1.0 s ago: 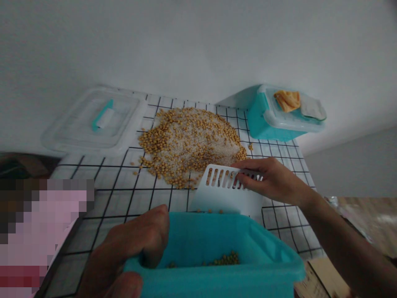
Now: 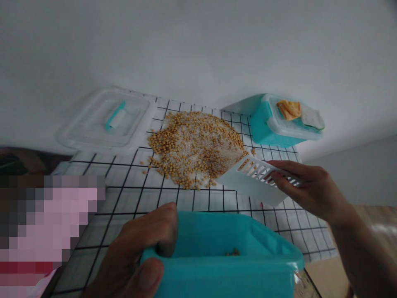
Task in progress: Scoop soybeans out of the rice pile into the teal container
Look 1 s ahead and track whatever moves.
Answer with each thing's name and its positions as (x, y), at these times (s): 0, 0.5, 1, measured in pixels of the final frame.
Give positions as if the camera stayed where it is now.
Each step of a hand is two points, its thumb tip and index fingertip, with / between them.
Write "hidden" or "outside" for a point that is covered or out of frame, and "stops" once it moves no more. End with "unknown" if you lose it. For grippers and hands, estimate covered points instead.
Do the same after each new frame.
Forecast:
white slotted plastic scraper: (257, 180) (243, 188) (229, 191)
right hand: (275, 178)/(267, 164) (261, 184)/(249, 172) (247, 184)/(235, 172)

